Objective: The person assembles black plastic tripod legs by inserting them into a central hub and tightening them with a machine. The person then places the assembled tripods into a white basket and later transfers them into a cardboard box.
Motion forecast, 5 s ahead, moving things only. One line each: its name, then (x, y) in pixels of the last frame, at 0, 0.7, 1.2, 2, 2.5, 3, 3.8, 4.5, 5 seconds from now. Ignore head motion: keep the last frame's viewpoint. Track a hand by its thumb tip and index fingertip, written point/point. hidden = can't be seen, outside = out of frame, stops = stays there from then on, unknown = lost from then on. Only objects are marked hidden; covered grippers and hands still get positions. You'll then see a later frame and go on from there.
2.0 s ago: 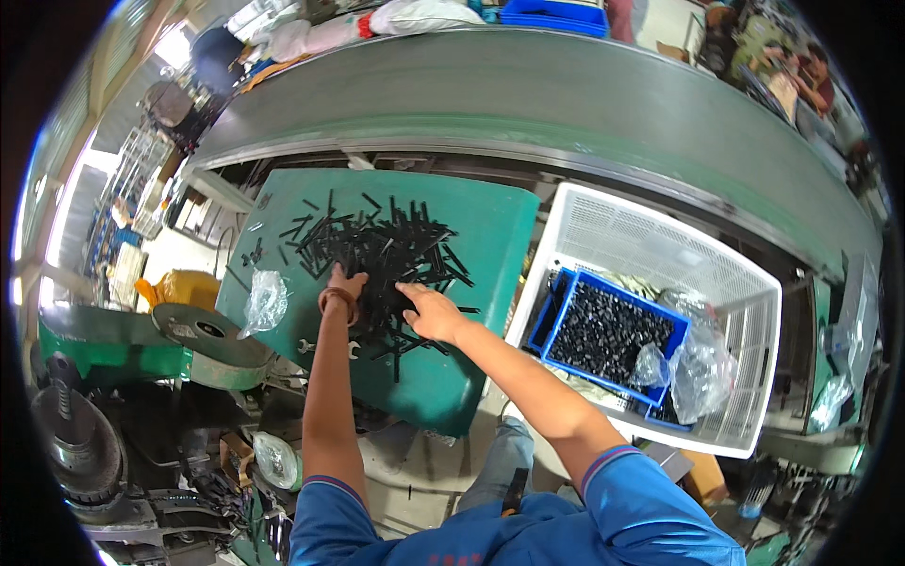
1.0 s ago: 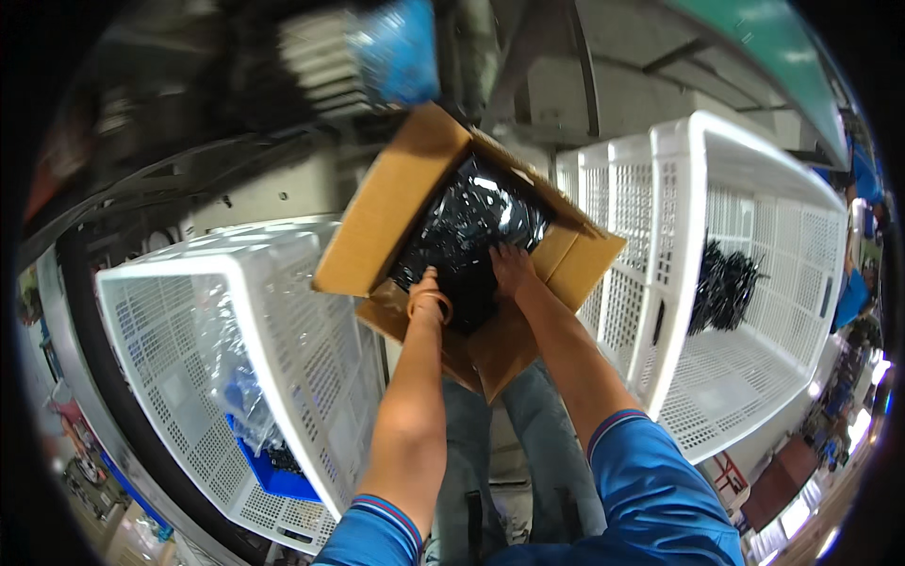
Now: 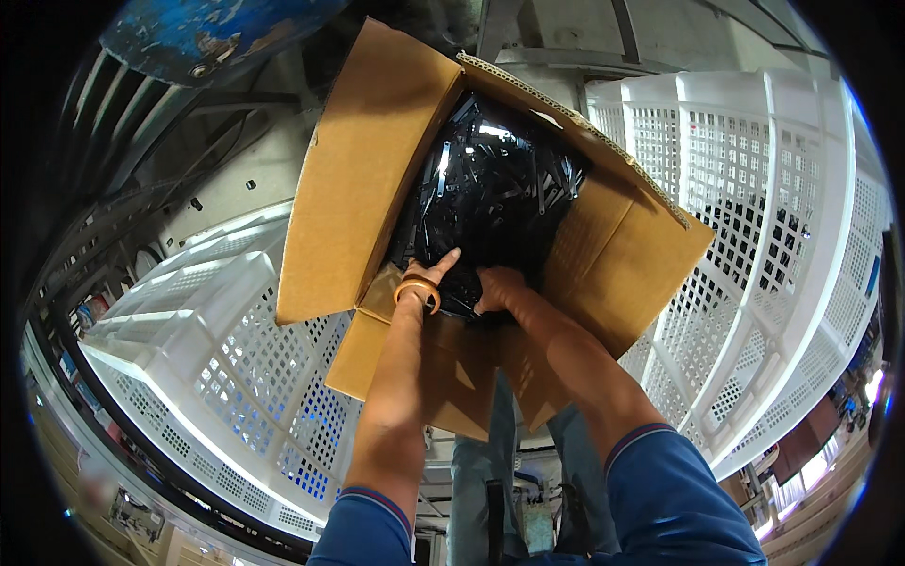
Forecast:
bunch of short black strips: hidden (457, 287) (454, 263) (539, 505) outside outside outside hidden hidden
left hand: (459, 256)/(411, 261) (456, 258)/(434, 265) (434, 230)/(428, 242) (406, 403)/(458, 369) (364, 563)/(365, 557) outside outside (495, 440)/(459, 402) (403, 223)/(389, 251)
right hand: (480, 311)/(482, 277) (468, 311)/(473, 289) (463, 280)/(465, 256) (584, 498)/(555, 457) outside outside outside (583, 321)/(578, 279) (488, 143)/(520, 119)

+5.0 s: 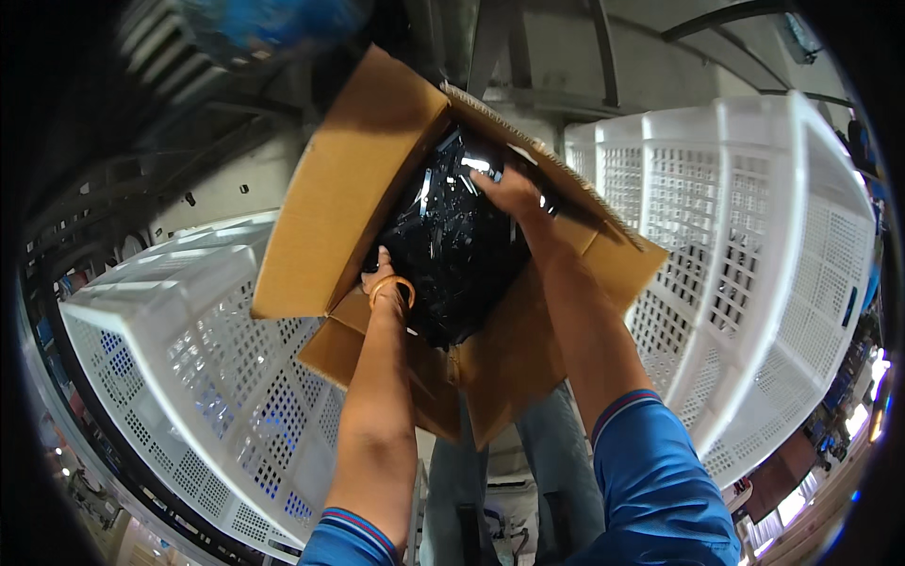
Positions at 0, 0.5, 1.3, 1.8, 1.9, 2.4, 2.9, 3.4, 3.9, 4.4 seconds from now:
bunch of short black strips: hidden hidden (416, 262) (418, 271) (420, 277) (442, 272) (550, 345) outside outside outside
left hand: (379, 250)/(364, 275) (397, 240)/(366, 270) (381, 257)/(383, 273) (394, 265)/(402, 277) (394, 272)/(404, 286) (425, 275)/(430, 272) (518, 329)/(506, 309) outside/(434, 558) outside outside
right hand: (464, 180)/(496, 161) (432, 209)/(470, 172) (412, 260)/(434, 220) (418, 279)/(426, 255) (416, 289)/(424, 266) (440, 283)/(440, 271) (530, 355)/(525, 325) outside/(499, 560) outside outside

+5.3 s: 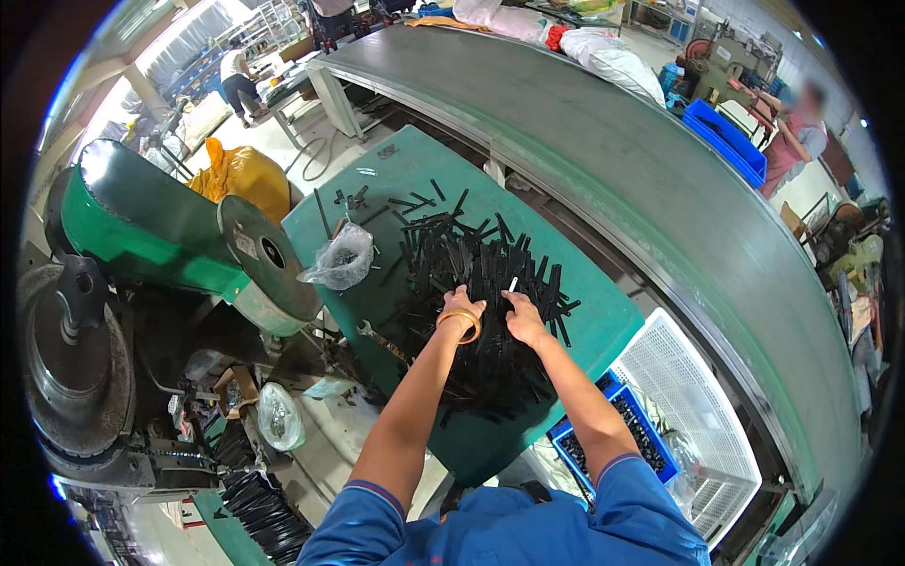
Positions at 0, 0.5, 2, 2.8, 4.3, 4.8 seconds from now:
long black flat strip: hidden hidden hidden hidden (323, 551) (307, 512)
long black flat strip: hidden hidden hidden hidden (321, 540) (310, 506)
left hand: (482, 303)/(460, 285) (417, 395)/(392, 385) (340, 555)/(332, 554) (328, 539)/(321, 534) (329, 533)/(342, 529) (308, 517)/(320, 515)
right hand: (511, 313)/(505, 291) (557, 318)/(565, 301) (306, 530)/(285, 519) (308, 512)/(304, 500) (288, 473)/(295, 476) (273, 423)/(282, 427)

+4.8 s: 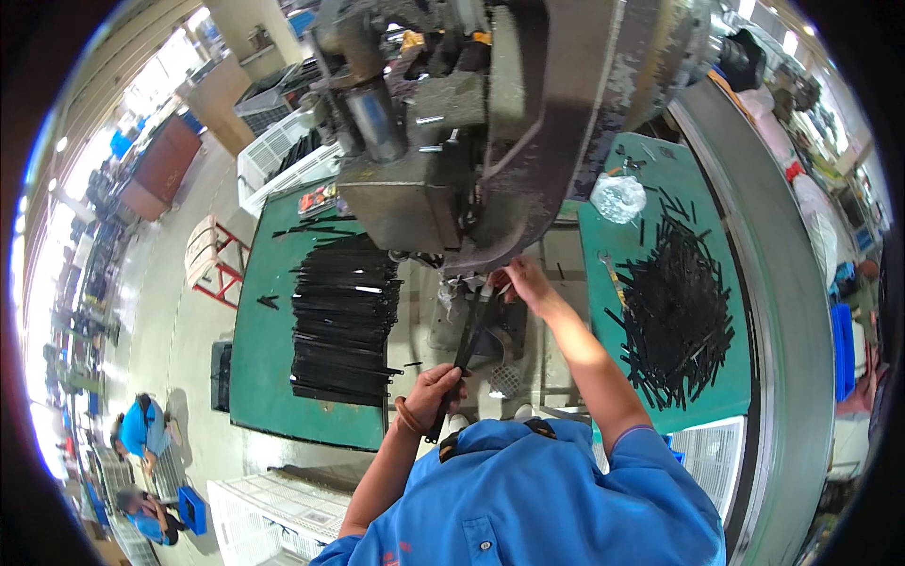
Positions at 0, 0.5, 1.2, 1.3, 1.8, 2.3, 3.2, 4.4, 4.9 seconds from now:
long black flat strip: (454, 362) (438, 364) (443, 331) (443, 337) (444, 336) (434, 339) (448, 339) (436, 338) (434, 345)
long black flat strip: (465, 359) (446, 362) (449, 332) (448, 338) (449, 335) (438, 343) (485, 341) (476, 337) (460, 339)
left hand: (459, 369)/(470, 374) (444, 371)/(456, 371) (449, 307)/(462, 311) (448, 312)/(461, 315) (452, 320)/(460, 324) (441, 317)/(448, 320) (446, 332)/(460, 335) (442, 331)/(450, 338) (436, 311)/(449, 315)
right hand: (500, 260)/(497, 270) (499, 254)/(498, 243) (493, 247)/(495, 236) (496, 247)/(497, 237) (463, 276)/(468, 269) (429, 268)/(443, 249) (468, 296)/(470, 301) (467, 313)/(468, 323) (459, 345)/(463, 352)

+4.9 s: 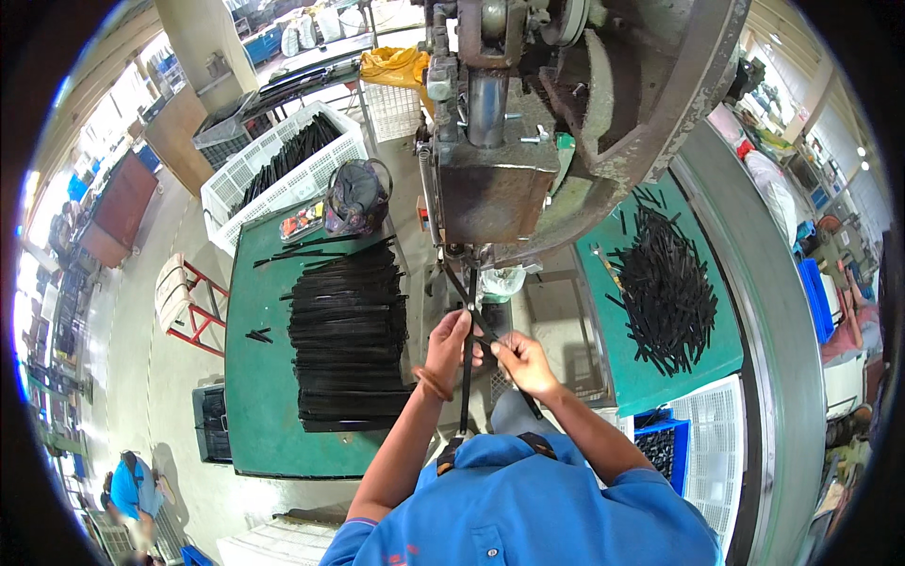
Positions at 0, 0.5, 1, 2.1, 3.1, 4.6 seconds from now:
long black flat strip: (468, 351) (467, 364) (468, 366) (458, 378) (474, 368) (426, 391)
long black flat strip: (492, 340) (497, 356) (494, 359) (479, 368) (496, 358) (449, 382)
short black flat strip: hidden hidden hidden hidden (487, 289) (436, 296)
short black flat strip: hidden hidden hidden hidden (496, 290) (481, 300)
left hand: (466, 316)/(476, 319) (466, 320)/(470, 332) (464, 325)/(469, 335) (450, 328)/(453, 337) (473, 321)/(478, 330) (414, 349)/(424, 356)
right hand: (493, 345)/(497, 352) (503, 341)/(503, 349) (493, 264)/(492, 249) (639, 339)/(650, 334) (500, 303)/(504, 310) (491, 315)/(487, 319)

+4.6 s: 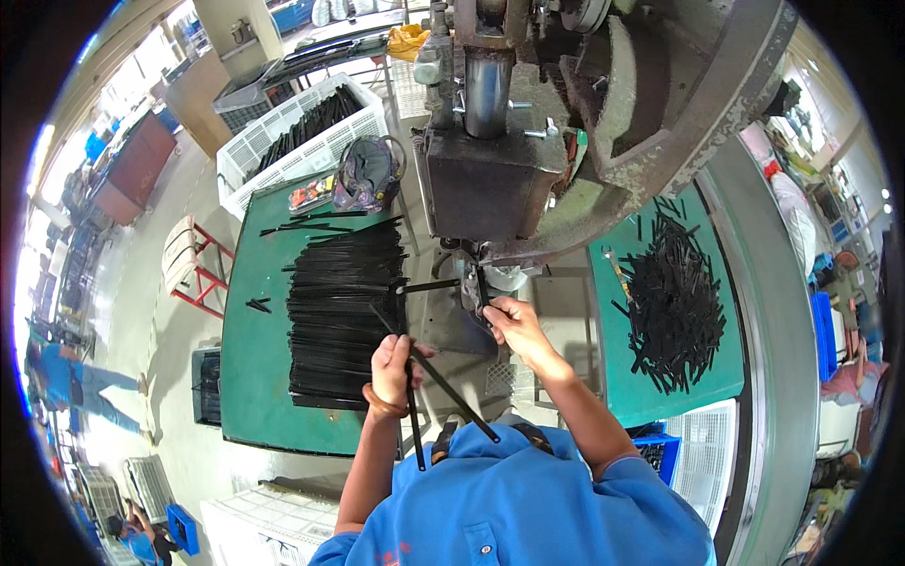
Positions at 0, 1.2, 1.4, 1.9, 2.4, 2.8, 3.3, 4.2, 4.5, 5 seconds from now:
long black flat strip: (412, 382) (445, 395) (440, 397) (466, 375) (485, 355) (489, 359) (489, 361) (361, 436) (325, 467) (294, 467)
long black flat strip: (436, 375) (466, 390) (462, 390) (491, 366) (507, 341) (511, 354) (508, 354) (369, 434) (328, 463) (296, 463)
short black flat strip: (431, 286) (472, 302) (468, 304) (512, 298) (522, 291) (518, 293) (515, 297) (322, 419) (275, 446) (250, 448)
short black flat strip: (478, 294) hidden hidden hidden hidden (477, 296) (478, 300) (331, 399) (294, 424) (266, 425)
left hand: (403, 338)/(413, 346) (442, 356)/(453, 361) (440, 356)/(450, 361) (477, 327)/(482, 337) (495, 309)/(499, 314) (496, 313)/(503, 318) (496, 340)/(510, 339) (345, 408)/(345, 392) (315, 455)/(310, 437) (287, 457)/(282, 438)
right hand: (487, 310)/(483, 314) (504, 256)/(503, 239) (480, 278)/(476, 266) (510, 265)/(513, 250) (512, 362)/(504, 371) (515, 360)/(504, 371) (512, 363)/(501, 379) (398, 406)/(394, 390) (382, 391)/(378, 373) (383, 378)/(380, 368)

